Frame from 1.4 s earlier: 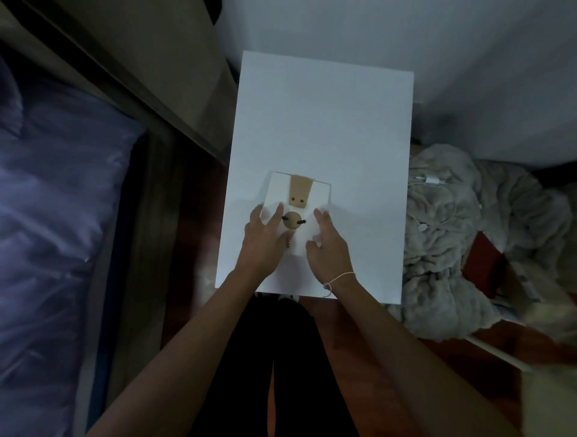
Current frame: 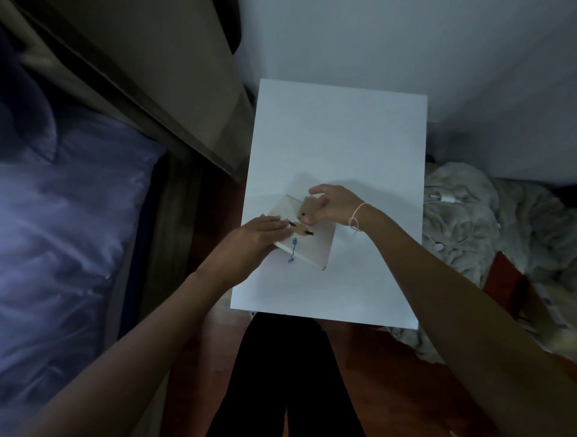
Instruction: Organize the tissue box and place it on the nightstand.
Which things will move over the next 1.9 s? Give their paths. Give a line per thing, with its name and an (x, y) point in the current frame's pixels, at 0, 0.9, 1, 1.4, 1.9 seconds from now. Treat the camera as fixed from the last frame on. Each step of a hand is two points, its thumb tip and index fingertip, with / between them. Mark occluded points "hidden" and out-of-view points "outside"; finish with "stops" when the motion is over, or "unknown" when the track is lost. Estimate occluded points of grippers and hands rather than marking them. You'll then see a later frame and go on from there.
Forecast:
white tissue box with tan strap and cartoon print: (303, 232) (333, 202) (333, 201) (321, 189) (321, 186)
left hand: (277, 246)/(290, 227) (309, 197)/(324, 183) (307, 196)/(323, 174) (284, 182)/(294, 158) (293, 216)/(282, 168)
right hand: (301, 222)/(308, 194) (354, 229)/(350, 202) (351, 215)/(348, 199) (355, 195)/(350, 182) (341, 209)/(359, 182)

